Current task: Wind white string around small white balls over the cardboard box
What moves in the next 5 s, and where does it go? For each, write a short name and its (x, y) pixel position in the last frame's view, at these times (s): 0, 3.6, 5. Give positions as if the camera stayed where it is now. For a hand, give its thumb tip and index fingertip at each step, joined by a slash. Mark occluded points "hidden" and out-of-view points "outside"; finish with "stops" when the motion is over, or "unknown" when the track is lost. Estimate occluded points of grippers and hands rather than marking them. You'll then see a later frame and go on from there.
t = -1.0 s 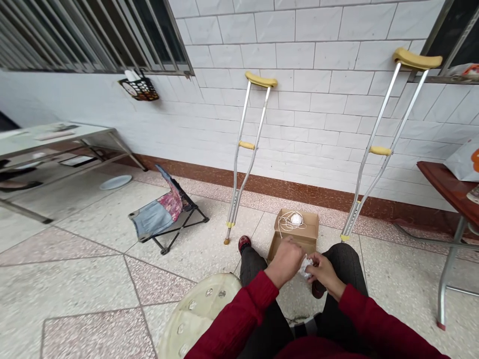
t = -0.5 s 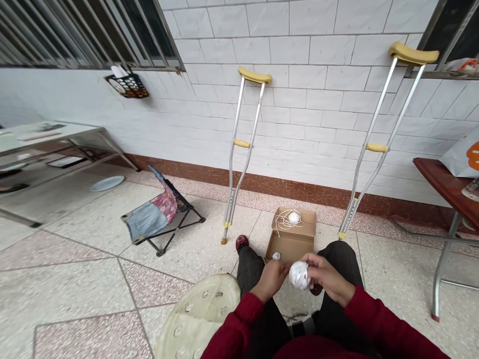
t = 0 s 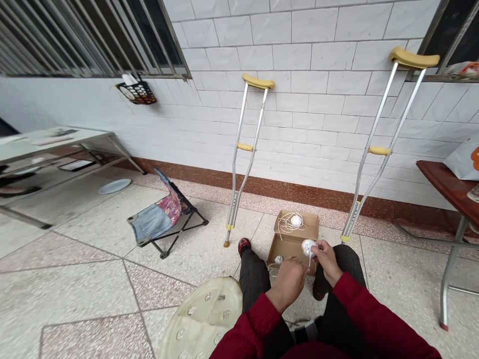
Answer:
large white ball of string: (308, 248) (308, 249) (299, 275)
left hand: (307, 269)/(306, 275) (304, 262)/(303, 268) (297, 269)/(297, 278)
right hand: (312, 248)/(314, 247) (310, 243)/(306, 242) (303, 278)/(301, 270)

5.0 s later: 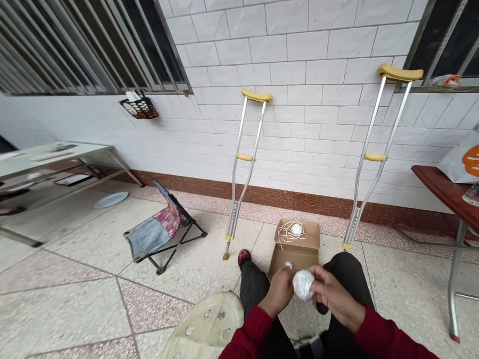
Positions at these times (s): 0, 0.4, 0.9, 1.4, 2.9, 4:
large white ball of string: (303, 284) (311, 280) (301, 284) (310, 291) (307, 300) (305, 307)
left hand: (301, 279)/(301, 288) (308, 275)/(307, 279) (301, 282)/(304, 286) (310, 268)/(308, 274) (301, 269)/(300, 277) (303, 268)/(299, 273)
right hand: (307, 288)/(304, 280) (308, 279)/(311, 276) (308, 280)/(302, 269) (311, 292)/(311, 287) (312, 303)/(309, 292) (308, 305)/(305, 299)

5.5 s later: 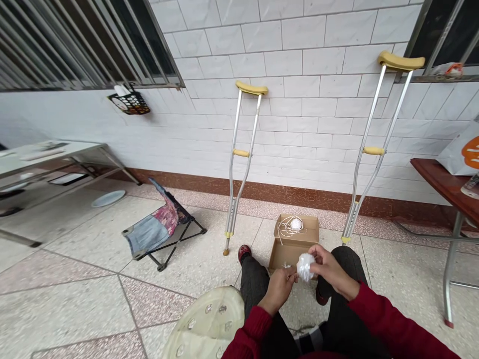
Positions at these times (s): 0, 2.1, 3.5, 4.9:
large white ball of string: (305, 266) (305, 277) (303, 249) (319, 220)
left hand: (296, 273)/(297, 285) (298, 238)/(297, 244) (301, 257)/(302, 263) (303, 256)/(306, 259)
right hand: (309, 269)/(307, 257) (308, 285)/(305, 267) (308, 254)/(308, 243) (324, 218)/(320, 211)

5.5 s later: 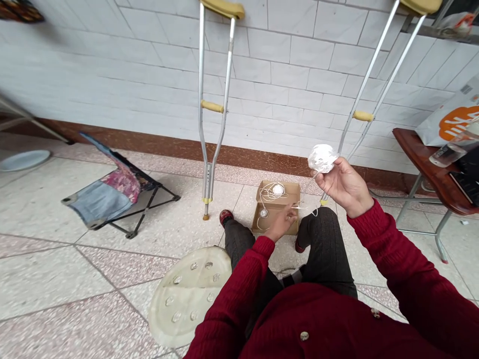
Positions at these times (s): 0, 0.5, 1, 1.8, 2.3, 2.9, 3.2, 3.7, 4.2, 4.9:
large white ball of string: (322, 159) (387, 138) (308, 173) (295, 214) (288, 261) (299, 249) (306, 250) (302, 257) (295, 242) (299, 218)
left hand: (296, 218)/(297, 204) (272, 218)/(273, 224) (299, 195)/(300, 183) (283, 211)/(288, 225) (288, 242)/(283, 251) (303, 263)/(304, 267) (304, 269)/(302, 283) (296, 253)/(295, 260) (290, 233)/(290, 237) (300, 232)/(300, 241)
right hand: (331, 158)/(328, 150) (393, 139)/(393, 131) (313, 174)/(313, 167) (297, 211)/(297, 208) (292, 266)/(285, 255) (303, 252)/(306, 247) (309, 251)/(308, 245) (308, 258)/(302, 249) (295, 240)/(296, 236) (303, 221)/(298, 211)

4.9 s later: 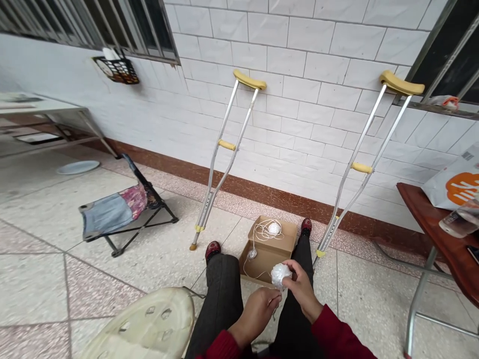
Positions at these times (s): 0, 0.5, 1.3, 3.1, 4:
large white ball of string: (281, 276) (265, 292) (281, 261) hidden (262, 273)
right hand: (284, 281)/(282, 266) (270, 290)/(268, 281) (284, 262)/(283, 253) unknown

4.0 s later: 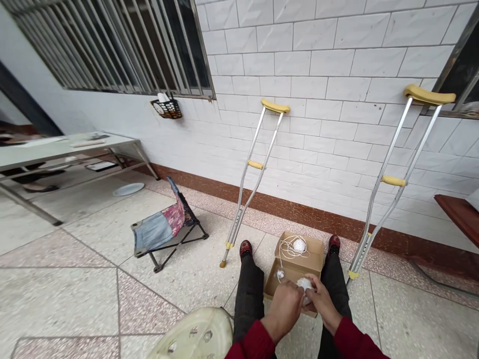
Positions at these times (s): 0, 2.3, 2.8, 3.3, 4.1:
large white ball of string: (304, 289) (304, 282) (304, 351) (303, 278) (307, 304)
left hand: (303, 294)/(301, 298) (301, 316)/(302, 328) (298, 292)/(294, 300) unknown
right hand: (304, 289)/(302, 281) (306, 283)/(303, 275) (306, 349)/(302, 337) (305, 276)/(304, 272) (304, 310)/(305, 295)

